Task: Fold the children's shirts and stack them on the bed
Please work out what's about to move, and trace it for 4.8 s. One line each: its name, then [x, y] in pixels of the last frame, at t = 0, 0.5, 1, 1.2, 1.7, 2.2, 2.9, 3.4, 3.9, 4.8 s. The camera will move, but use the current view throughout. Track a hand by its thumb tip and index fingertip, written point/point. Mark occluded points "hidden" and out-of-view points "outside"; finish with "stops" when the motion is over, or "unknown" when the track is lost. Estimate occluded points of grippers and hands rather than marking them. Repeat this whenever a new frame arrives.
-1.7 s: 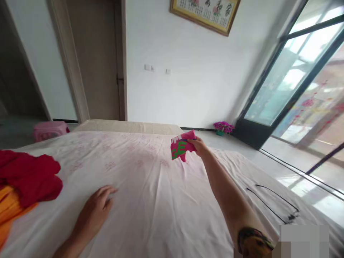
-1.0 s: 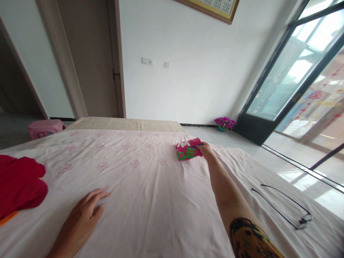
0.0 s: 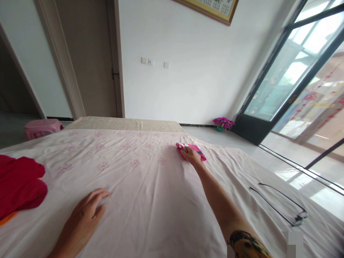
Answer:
red T-shirt with white lettering: [20, 183] [20, 183] [20, 183] [20, 183] [20, 183] outside [114, 189] [113, 188] [122, 188] [107, 186]
left hand: [103, 204]/[109, 194] [103, 204]/[109, 194] [102, 203]/[110, 194] [101, 204]/[110, 194] [49, 190]/[63, 175] outside [74, 194]/[82, 188] [66, 195]/[64, 194] [42, 179]/[48, 175] unknown
right hand: [184, 150]/[186, 148] [178, 154]/[179, 148] [170, 174]/[174, 165] [165, 181]/[169, 170] [161, 187]/[163, 175] [161, 186]/[162, 175] [163, 187]/[163, 178] [140, 181]/[145, 174] [179, 175]/[175, 174] [162, 164]/[161, 165]

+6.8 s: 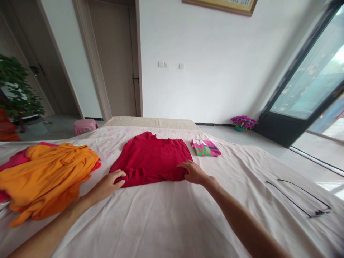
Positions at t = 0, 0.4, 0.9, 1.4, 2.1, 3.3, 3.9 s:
red T-shirt with white lettering: [152, 159] [153, 168] [153, 168] [154, 170] [155, 170] [150, 171] [152, 169]
left hand: [124, 180]/[126, 178] [109, 208]/[114, 210] [143, 153]/[142, 148] [129, 151]/[128, 147] [136, 150]/[133, 145] [131, 196]/[133, 204] [141, 208]/[152, 202]
right hand: [189, 175]/[178, 168] [208, 189]/[198, 189] [160, 159]/[162, 150] [180, 152]/[181, 149] [178, 146]/[182, 142] [175, 193]/[163, 195] [199, 177]/[203, 176]

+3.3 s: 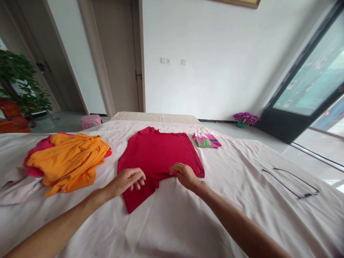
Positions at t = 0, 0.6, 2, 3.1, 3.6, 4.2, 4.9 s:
red T-shirt with white lettering: [157, 156] [158, 157] [161, 156] [159, 146] stops
left hand: [143, 174]/[145, 181] [151, 186]/[159, 182] [138, 165]/[139, 156] [131, 152]/[132, 155] [133, 152]/[131, 149] [127, 155]/[125, 150] [128, 154]/[131, 148]
right hand: [180, 175]/[169, 176] [200, 164]/[204, 164] [188, 157]/[190, 150] [190, 153]/[189, 154] [191, 154]/[190, 147] [179, 149]/[173, 146] [154, 146]/[152, 142]

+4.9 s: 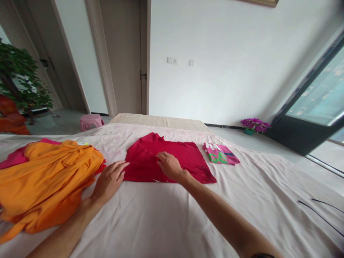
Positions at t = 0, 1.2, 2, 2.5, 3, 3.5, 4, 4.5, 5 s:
red T-shirt with white lettering: [164, 161] [165, 179] [165, 178] [163, 178] [164, 180] [168, 182] stops
left hand: [125, 172]/[130, 164] [102, 207]/[114, 205] [147, 178]/[148, 165] [140, 147]/[139, 145] [145, 153]/[147, 152] [153, 168]/[153, 166] [149, 165]/[150, 164] [147, 161]/[147, 160] [140, 195]/[144, 193]
right hand: [158, 162]/[156, 156] [227, 202]/[215, 202] [193, 186]/[188, 172] [196, 183]/[193, 170] [199, 183]/[195, 173] [194, 154]/[186, 147] [197, 156]/[195, 156] [201, 158]/[197, 158] [211, 174]/[205, 174]

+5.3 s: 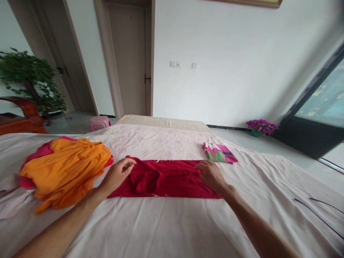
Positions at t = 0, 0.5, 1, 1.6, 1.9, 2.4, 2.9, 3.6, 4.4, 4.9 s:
left hand: [131, 168]/[135, 166] [130, 159]/[134, 159] [128, 159]/[134, 155] [123, 160]/[129, 155] [135, 184]/[139, 182] [133, 191]/[135, 195] [131, 163]/[134, 158] [140, 166]/[142, 160] [132, 197]/[142, 195] [134, 197]/[139, 201]
right hand: [203, 172]/[195, 171] [149, 186]/[144, 182] [142, 192]/[139, 186] [160, 184]/[153, 176] [164, 186]/[154, 186] [171, 188]/[162, 190] [166, 179]/[159, 179] [195, 167]/[196, 160] [166, 183]/[161, 184] [166, 182]/[161, 183]

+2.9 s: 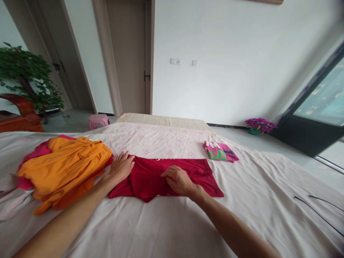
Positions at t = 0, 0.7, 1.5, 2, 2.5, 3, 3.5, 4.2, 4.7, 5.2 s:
left hand: [133, 162]/[135, 157] [142, 165]/[143, 159] [134, 197]/[145, 195] [137, 197]/[141, 201] [131, 197]/[138, 198] [128, 190]/[142, 184] [135, 177]/[139, 177] [130, 190]/[137, 191] [134, 164]/[136, 159] [143, 165]/[149, 160]
right hand: [169, 178]/[161, 178] [196, 166]/[197, 158] [168, 182]/[163, 183] [168, 181]/[163, 182] [172, 182]/[164, 183] [169, 178]/[162, 178] [167, 173]/[163, 167] [172, 187]/[163, 184] [159, 190]/[156, 187] [161, 177]/[156, 177]

